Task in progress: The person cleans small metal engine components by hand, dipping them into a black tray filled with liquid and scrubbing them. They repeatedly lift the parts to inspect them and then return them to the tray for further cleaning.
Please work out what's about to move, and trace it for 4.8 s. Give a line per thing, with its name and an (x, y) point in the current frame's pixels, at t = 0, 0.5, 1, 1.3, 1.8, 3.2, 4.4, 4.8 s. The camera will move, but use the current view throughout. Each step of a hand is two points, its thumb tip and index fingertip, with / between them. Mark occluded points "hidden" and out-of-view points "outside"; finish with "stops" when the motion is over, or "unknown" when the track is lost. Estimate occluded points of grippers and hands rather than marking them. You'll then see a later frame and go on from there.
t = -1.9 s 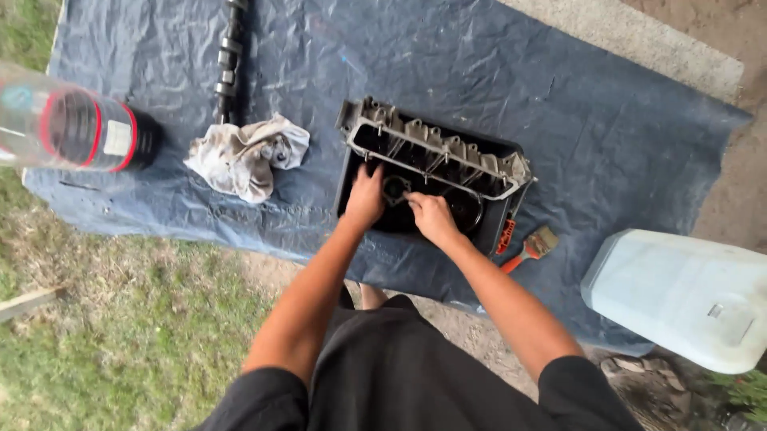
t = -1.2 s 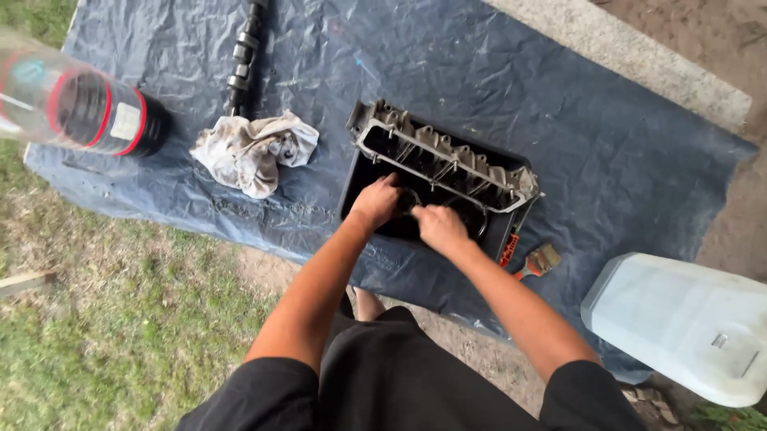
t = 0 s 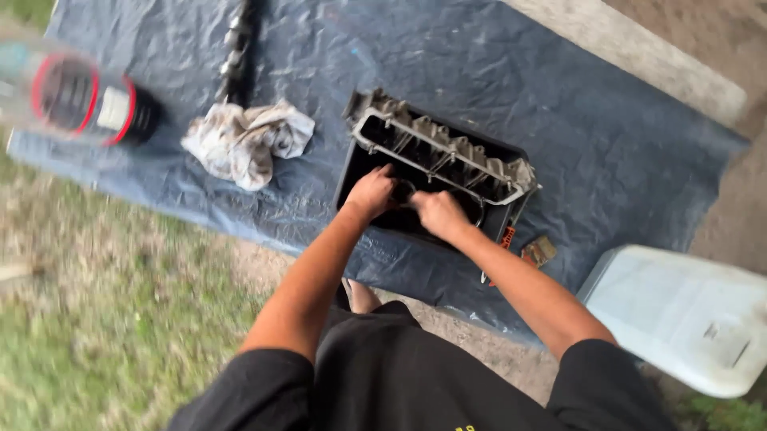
left hand: (393, 206)/(389, 188) (386, 191)/(385, 179) (384, 204)/(398, 174) (385, 202)/(393, 179) (387, 208)/(399, 171) (393, 201)/(395, 178) stops

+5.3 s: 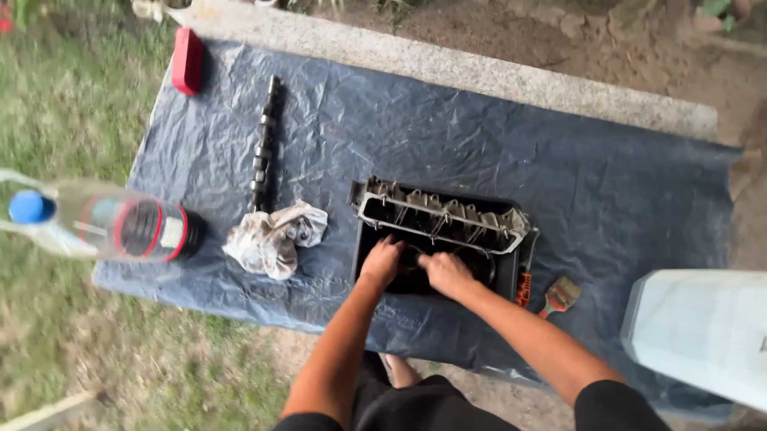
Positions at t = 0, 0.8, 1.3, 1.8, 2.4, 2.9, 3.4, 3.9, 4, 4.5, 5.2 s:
small toothbrush-style scrubbing brush: hidden hidden hidden hidden hidden (408, 253) (413, 256) (417, 267) (421, 257) stops
left hand: (398, 258)/(404, 249) (403, 260)/(397, 243) (405, 264)/(400, 238) (409, 264)/(401, 240) (397, 251)/(396, 242) (393, 257)/(393, 252) (410, 268)/(407, 247) (400, 274)/(409, 258) (400, 273)/(408, 256) (403, 262)/(408, 241) (400, 247)/(393, 240)
right hand: (428, 265)/(423, 269) (429, 261)/(424, 259) (418, 261)/(415, 260) (420, 258)/(412, 255) (418, 263)/(414, 265) (416, 262)/(411, 262) (423, 259)/(413, 259) (425, 271)/(417, 276) (430, 259)/(424, 265) (430, 266)/(429, 272) (433, 265)/(427, 258)

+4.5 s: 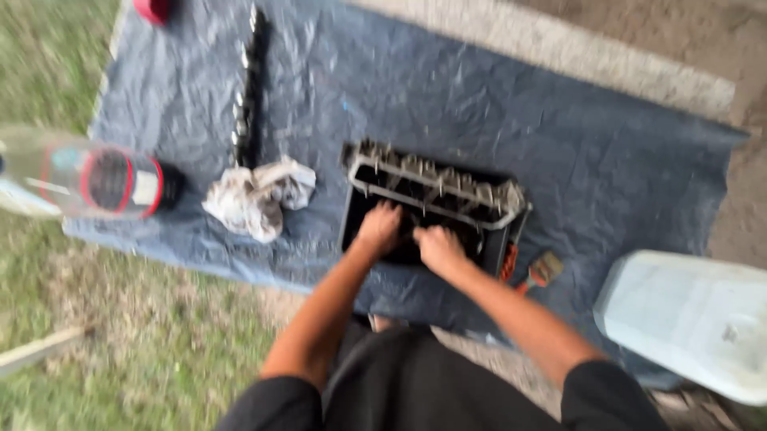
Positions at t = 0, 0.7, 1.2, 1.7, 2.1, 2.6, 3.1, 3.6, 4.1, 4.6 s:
small ring-shaped metal engine housing: (406, 226) (389, 223) (397, 221) (406, 238) (411, 237) (393, 229) (420, 235) (424, 229) (417, 220) (404, 230)
small toothbrush-style scrubbing brush: (416, 226) (415, 227) (407, 223) (435, 239) (417, 242) (436, 239) (458, 245) (445, 235) (436, 228) (413, 233)
left hand: (394, 232)/(399, 210) (391, 217)/(384, 209) (396, 212)/(395, 210) (406, 222)/(405, 219) (417, 224)/(408, 223) (397, 246)/(394, 218) (414, 219)/(430, 215) (420, 211)/(437, 208) (422, 201)/(426, 199) (397, 211)/(408, 205)
right hand: (421, 238)/(419, 243) (424, 237)/(418, 229) (412, 234)/(406, 226) (443, 248)/(440, 242) (423, 246)/(421, 239) (445, 249)/(443, 242) (468, 254)/(466, 245) (446, 249)/(445, 250) (433, 246)/(435, 249) (414, 242)/(414, 239)

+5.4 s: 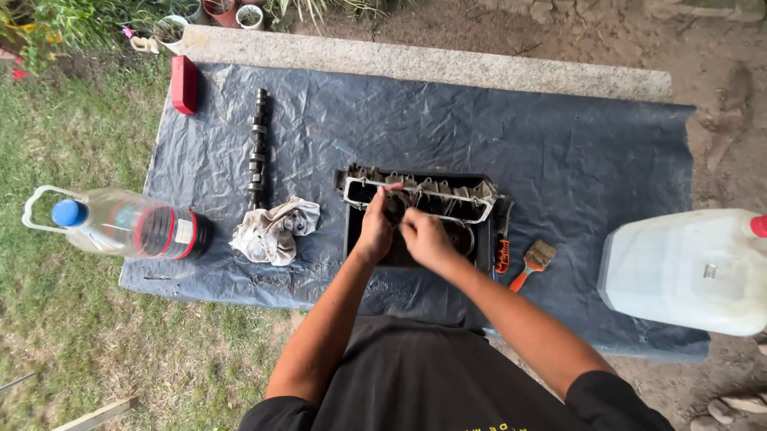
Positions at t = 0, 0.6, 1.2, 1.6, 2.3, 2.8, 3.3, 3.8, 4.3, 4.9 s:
small ring-shaped metal engine housing: (395, 206) (394, 199) (378, 199) (376, 195) (390, 194) (394, 181) (389, 204) (393, 204) (385, 222) (393, 185)
small toothbrush-style scrubbing brush: (405, 207) (403, 207) (387, 211) (389, 218) (405, 208) (406, 196) (404, 205) (408, 206) (404, 221) (407, 193)
left hand: (382, 187)/(402, 184) (380, 174)/(399, 174) (357, 179)/(376, 167) (356, 176)/(373, 167) (381, 165)/(393, 174) (405, 158)/(410, 170) (409, 178)/(404, 189) (412, 180)/(415, 196) (401, 208)/(404, 216) (387, 159)/(403, 169)
right hand: (404, 225)/(405, 227) (405, 217)/(408, 220) (393, 225)/(386, 219) (394, 234)/(383, 226) (412, 222)/(403, 216) (410, 212)/(402, 213) (426, 213)/(405, 210) (431, 212)/(413, 211) (416, 225)/(411, 233) (417, 203)/(408, 201)

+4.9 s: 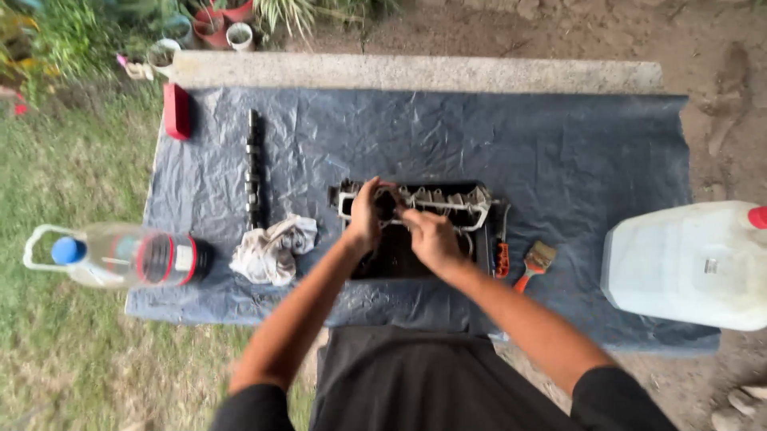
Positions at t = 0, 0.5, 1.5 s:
left hand: (377, 180)/(393, 187) (389, 164)/(402, 179) (378, 190)/(403, 195)
right hand: (410, 221)/(401, 220) (421, 220)/(405, 213) (439, 212)/(402, 208)

